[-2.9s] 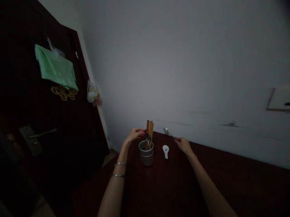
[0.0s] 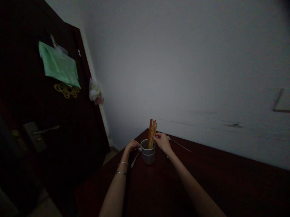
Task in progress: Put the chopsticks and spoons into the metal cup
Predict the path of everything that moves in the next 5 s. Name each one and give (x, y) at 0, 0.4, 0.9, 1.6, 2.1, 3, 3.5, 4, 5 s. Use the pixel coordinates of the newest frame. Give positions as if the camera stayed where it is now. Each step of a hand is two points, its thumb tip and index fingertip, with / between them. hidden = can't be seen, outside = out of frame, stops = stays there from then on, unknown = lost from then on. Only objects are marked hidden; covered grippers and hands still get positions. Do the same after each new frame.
light bamboo chopstick: hidden (154, 132) (161, 123) (172, 146) hidden outside outside stops
light bamboo chopstick: hidden (155, 133) (161, 125) (169, 143) (151, 171) (133, 199) (138, 205) stops
left hand: (140, 146)/(139, 148) (139, 146)/(139, 147) (136, 120)/(137, 122) (167, 137)/(167, 138) (127, 168)/(125, 169) (114, 189)/(109, 191) (123, 156)/(120, 154) (149, 135)/(150, 131) (147, 127)/(147, 127)
right hand: (152, 136)/(152, 137) (153, 134)/(152, 135) (160, 121)/(158, 120) (167, 129)/(161, 127) unknown

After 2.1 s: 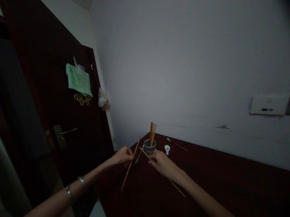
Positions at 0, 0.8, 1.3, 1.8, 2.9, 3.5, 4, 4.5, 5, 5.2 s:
light bamboo chopstick: (130, 164) (113, 185) (120, 184) stops
light bamboo chopstick: (151, 156) (138, 184) (143, 187) stops
reddish-brown chopstick: hidden hidden hidden hidden (146, 130) (172, 147) (171, 162) (168, 170) stops
reddish-brown chopstick: hidden hidden hidden hidden (148, 131) (175, 148) (191, 163) (194, 168) stops
left hand: (134, 159)/(132, 159) (123, 177)/(120, 178) (130, 151)/(127, 150) (151, 135)/(152, 132) (149, 128)/(149, 128) (176, 137)/(176, 138) (175, 165)/(175, 165) (172, 171)/(175, 171) (163, 140)/(166, 135) (155, 130)/(152, 121)

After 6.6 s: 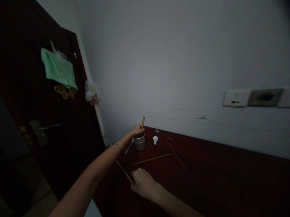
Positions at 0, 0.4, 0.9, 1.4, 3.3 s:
yellow wooden chopstick: (142, 128) (142, 129) (138, 118) (143, 114) (128, 138)
yellow wooden chopstick: (143, 128) (143, 129) (139, 118) (145, 114) (148, 144)
left hand: (144, 130)/(143, 131) (144, 129)/(143, 131) (141, 114)/(142, 116) (149, 108)/(148, 111) (133, 134)/(133, 135)
right hand: (135, 184)/(133, 181) (131, 187)/(129, 173) (152, 138)/(149, 135) (144, 122)/(145, 125) (151, 142)/(151, 143)

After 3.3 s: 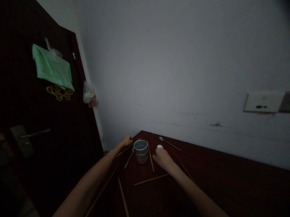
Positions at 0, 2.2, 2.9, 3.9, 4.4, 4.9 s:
metal cup: (141, 152) (152, 133) stops
left hand: (134, 142)/(133, 144) (148, 127)/(149, 130) (163, 126)/(165, 127) outside/(236, 203) unknown
right hand: (155, 155)/(156, 155) (229, 157)/(227, 160) (256, 185)/(246, 179) outside outside outside

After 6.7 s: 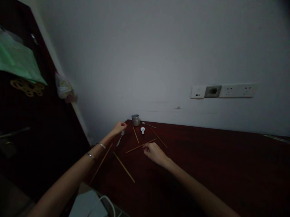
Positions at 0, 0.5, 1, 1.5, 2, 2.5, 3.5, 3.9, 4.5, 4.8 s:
light bamboo chopstick: (102, 162) (102, 162) (102, 163) (112, 145) (156, 137) (178, 151) (185, 159) stops
light bamboo chopstick: (124, 166) (124, 166) (122, 166) (138, 155) (181, 148) (190, 156) (189, 160) stops
left hand: (126, 127)/(127, 127) (108, 153)/(107, 154) (109, 154)/(107, 156) (117, 135)/(116, 137) (162, 130)/(162, 130) (181, 140)/(179, 140) (186, 147)/(185, 147) (185, 147)/(184, 147) stops
right hand: (146, 151)/(143, 150) (120, 163)/(122, 161) (122, 162)/(122, 162) (135, 148)/(134, 147) (176, 139)/(177, 139) (185, 146)/(186, 145) (184, 148)/(185, 149) (184, 150)/(185, 150) (183, 150)/(185, 151) (182, 152)/(184, 151)

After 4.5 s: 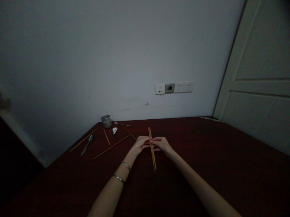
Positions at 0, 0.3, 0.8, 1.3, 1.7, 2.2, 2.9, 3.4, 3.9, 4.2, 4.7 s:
light bamboo chopstick: (152, 149) (151, 149) (151, 149) (150, 151) (149, 153) (147, 154) stops
light bamboo chopstick: (153, 148) (152, 148) (153, 148) (151, 150) (151, 152) (148, 154) stops
left hand: (152, 138)/(152, 139) (151, 138)/(151, 139) (152, 138)/(151, 139) (150, 135)/(148, 139) (149, 137)/(146, 139) (148, 141)/(145, 140) (148, 141)/(145, 144) (147, 138)/(144, 141) (126, 138)/(125, 139) (116, 144)/(116, 144) (115, 147)/(116, 147)
right hand: (150, 141)/(152, 141) (149, 142)/(151, 142) (150, 143)/(151, 145) (148, 145)/(150, 146) (147, 146)/(149, 148) (150, 144)/(152, 149) (150, 144)/(153, 148) (151, 143)/(154, 147) (142, 137)/(142, 138) (133, 133)/(132, 133) (130, 136)/(131, 134)

